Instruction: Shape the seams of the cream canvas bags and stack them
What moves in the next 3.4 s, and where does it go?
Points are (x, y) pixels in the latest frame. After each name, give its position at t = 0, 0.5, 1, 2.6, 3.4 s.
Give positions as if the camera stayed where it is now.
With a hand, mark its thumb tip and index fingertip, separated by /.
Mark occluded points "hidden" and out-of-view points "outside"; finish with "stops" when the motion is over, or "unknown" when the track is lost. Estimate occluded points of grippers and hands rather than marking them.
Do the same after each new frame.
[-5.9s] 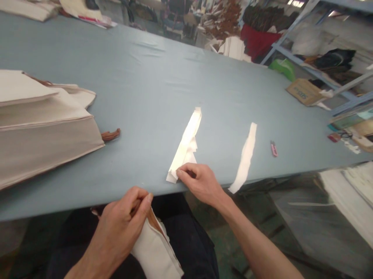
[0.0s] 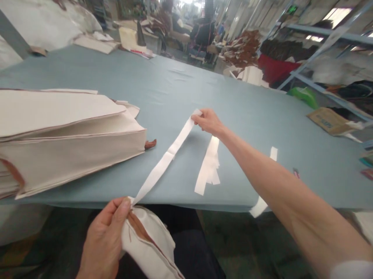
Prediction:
cream canvas bag with brown lining: (149, 244) hidden hidden outside hidden
white fabric strip: (154, 177) hidden hidden (161, 269) hidden
right hand: (193, 119)/(195, 123) (194, 118)/(194, 119) (196, 100)/(202, 108) (143, 265)/(144, 260) unknown

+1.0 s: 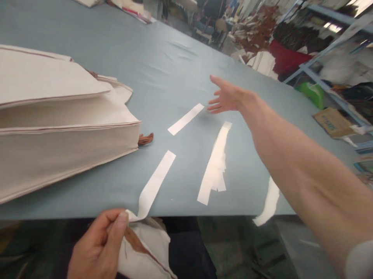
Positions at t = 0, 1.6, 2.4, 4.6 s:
right hand: (205, 85)/(209, 96) outside unknown

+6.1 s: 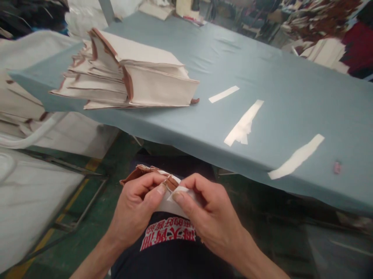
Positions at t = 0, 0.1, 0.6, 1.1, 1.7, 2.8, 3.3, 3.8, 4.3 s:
cream canvas bag with brown lining: (164, 194) (166, 194) (168, 189) (172, 186) (180, 186) (171, 197) (187, 195) (176, 194) (171, 191)
white fabric strip: (180, 194) (182, 189) (182, 180) (186, 177) (192, 180) (178, 194) (196, 209) (182, 216) (175, 206)
left hand: (169, 183)/(174, 191) (168, 183)/(176, 191) (169, 177)/(179, 175) (170, 177)/(175, 178) (181, 180)/(179, 185) (171, 186)/(175, 193) (181, 178)/(189, 193) (160, 180)/(171, 189) (161, 181)/(176, 182)
right hand: (174, 193)/(180, 204) (174, 186)/(179, 194) (176, 174)/(184, 185) (178, 171)/(184, 178) (182, 175)/(191, 181) (178, 177)/(177, 181) (185, 177)/(185, 167) (176, 183)/(188, 190) (171, 183)/(178, 186)

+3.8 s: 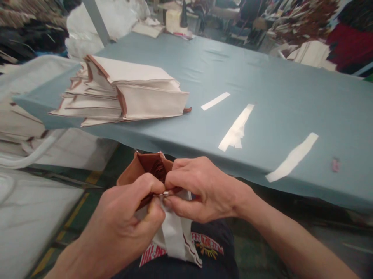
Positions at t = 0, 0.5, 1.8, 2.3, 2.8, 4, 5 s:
cream canvas bag with brown lining: (166, 208) (163, 205) (179, 215) (178, 200) (183, 226) (179, 206) (173, 215)
white fabric strip: (173, 231) (166, 220) (177, 251) (193, 255) (161, 260) hidden hidden
left hand: (151, 195)/(162, 203) (153, 195)/(167, 196) (172, 209)/(153, 229) (175, 225)/(167, 252) (155, 218)/(135, 235) (172, 184)/(172, 206) (168, 204)/(161, 220)
right hand: (167, 197)/(179, 203) (162, 197)/(170, 199) (181, 216)/(183, 222) (189, 228)/(200, 243) (199, 203)/(201, 200) (179, 194)/(191, 194) (172, 201)/(183, 199)

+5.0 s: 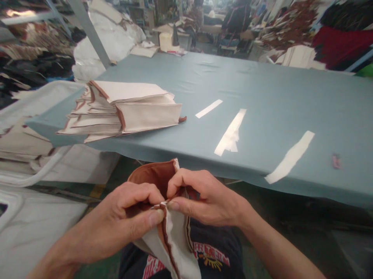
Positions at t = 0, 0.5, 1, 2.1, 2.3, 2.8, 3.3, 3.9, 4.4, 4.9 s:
cream canvas bag with brown lining: (166, 221) (171, 221) (173, 209) (183, 213) (178, 209) (160, 199) (160, 200) (168, 211) (185, 223) (187, 219)
left hand: (162, 211)/(156, 227) (169, 190)/(155, 207) (176, 177)/(168, 190) (153, 202)/(170, 201) (155, 202)/(165, 208) (161, 210)/(147, 227) (163, 212)/(143, 222) (163, 220)/(146, 247) (154, 199)/(159, 198) (166, 192)/(175, 203)
right hand: (164, 207)/(175, 205) (177, 182)/(176, 189) (178, 172)/(180, 175) (167, 206)/(182, 205) (178, 199)/(184, 209) (168, 206)/(172, 219) (161, 208)/(174, 214) (187, 206)/(191, 207) (179, 226)/(195, 223) (179, 199)/(188, 203)

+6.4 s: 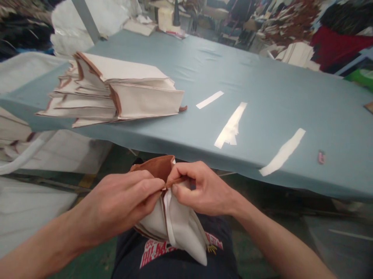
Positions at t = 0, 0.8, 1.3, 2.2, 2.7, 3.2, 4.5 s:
cream canvas bag with brown lining: (172, 211) (174, 217) (164, 213) (205, 221) (202, 228) (200, 231) (186, 225)
right hand: (177, 191)/(175, 195) (160, 209)/(177, 210) (158, 198)/(172, 207) (216, 195)/(218, 208) (204, 217)/(211, 208) (192, 227)/(205, 211) (171, 203)/(188, 199)

